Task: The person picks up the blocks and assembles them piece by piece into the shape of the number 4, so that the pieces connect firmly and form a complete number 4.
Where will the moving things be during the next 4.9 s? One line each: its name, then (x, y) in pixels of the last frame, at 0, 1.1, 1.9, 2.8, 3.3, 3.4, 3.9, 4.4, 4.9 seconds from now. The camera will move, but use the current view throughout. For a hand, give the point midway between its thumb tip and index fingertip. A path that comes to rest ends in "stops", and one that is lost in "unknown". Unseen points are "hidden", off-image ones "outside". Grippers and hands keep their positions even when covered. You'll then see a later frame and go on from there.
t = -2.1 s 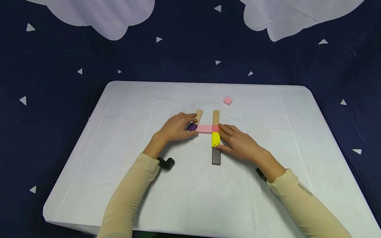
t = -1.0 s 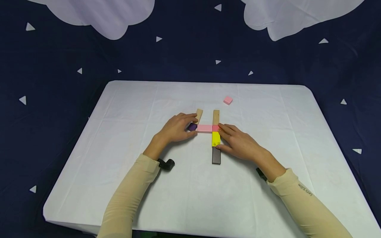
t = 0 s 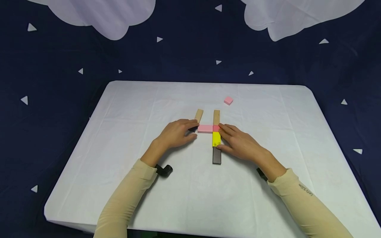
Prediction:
small light pink square block: (229, 100) (229, 100) (229, 100) (227, 100) (229, 100) (228, 100) (224, 100) (214, 100) (207, 103)

